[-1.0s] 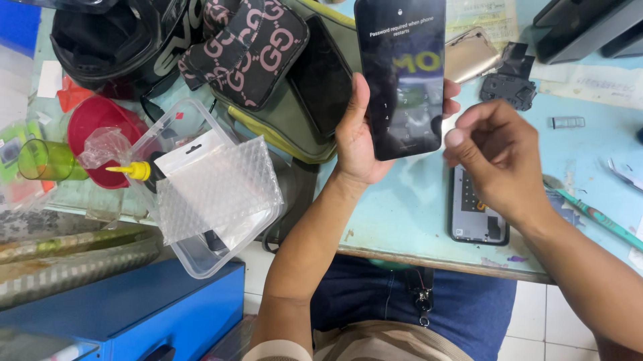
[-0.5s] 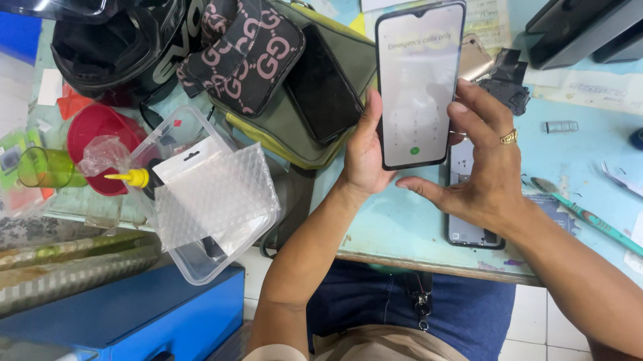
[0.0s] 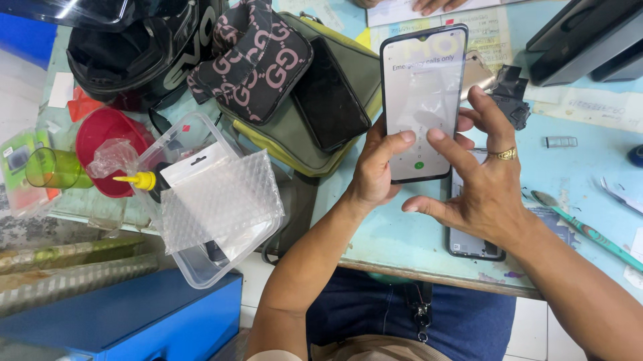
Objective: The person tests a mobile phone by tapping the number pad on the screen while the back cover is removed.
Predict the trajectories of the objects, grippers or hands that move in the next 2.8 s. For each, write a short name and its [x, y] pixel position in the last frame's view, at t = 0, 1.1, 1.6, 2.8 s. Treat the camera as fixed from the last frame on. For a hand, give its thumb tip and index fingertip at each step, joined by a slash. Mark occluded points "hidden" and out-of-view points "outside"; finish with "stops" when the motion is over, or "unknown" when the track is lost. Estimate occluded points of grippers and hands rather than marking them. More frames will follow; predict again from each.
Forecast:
left hand: [406, 139]/[444, 110] [399, 146]/[440, 108] [407, 141]/[443, 108] [394, 138]/[443, 113]
right hand: [402, 205]/[432, 131] [411, 197]/[451, 128] [407, 204]/[431, 136] [538, 122]/[545, 101]

